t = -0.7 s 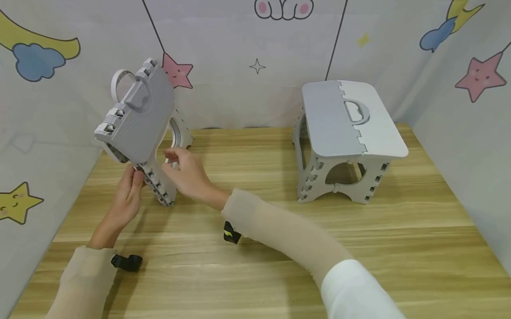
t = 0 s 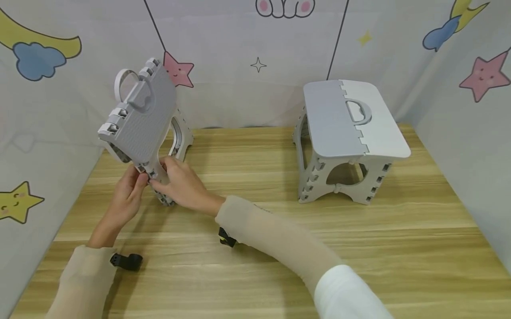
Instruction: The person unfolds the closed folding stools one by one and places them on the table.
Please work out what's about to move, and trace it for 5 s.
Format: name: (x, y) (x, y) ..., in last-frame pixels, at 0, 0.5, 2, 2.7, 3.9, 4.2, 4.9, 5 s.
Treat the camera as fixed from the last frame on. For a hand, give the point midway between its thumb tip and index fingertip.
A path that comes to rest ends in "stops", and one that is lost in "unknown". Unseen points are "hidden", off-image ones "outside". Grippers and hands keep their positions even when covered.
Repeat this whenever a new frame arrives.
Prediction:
gray and white folding stool: (150, 133) (151, 132) (157, 132) (163, 132) (169, 134) stops
right hand: (153, 171) (155, 171) (166, 172) (175, 171) (184, 172) (188, 172) (194, 171) (194, 171)

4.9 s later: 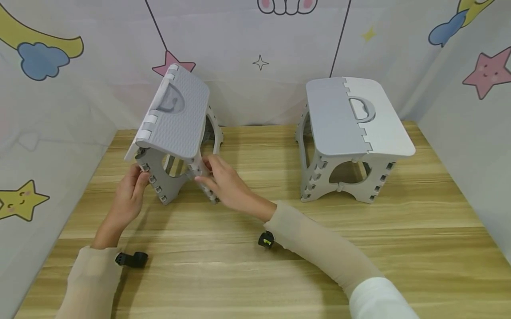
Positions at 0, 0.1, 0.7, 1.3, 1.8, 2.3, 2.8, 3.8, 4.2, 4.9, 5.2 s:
left hand: (147, 168) (147, 168) (148, 168) (147, 169) (147, 169) (144, 165) (122, 148) (148, 108) (155, 109) stops
right hand: (195, 169) (196, 169) (201, 170) (204, 170) (206, 169) (205, 169) (214, 152) (185, 103) stops

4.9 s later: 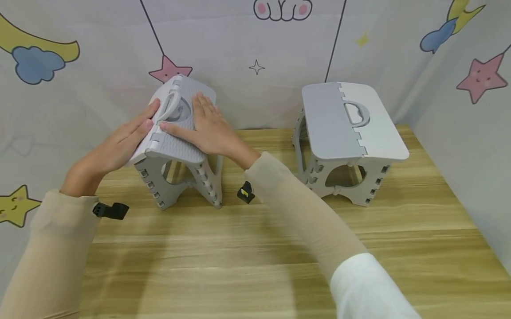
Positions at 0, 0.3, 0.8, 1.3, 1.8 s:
left hand: (153, 113) (154, 114) (155, 116) (157, 118) (160, 121)

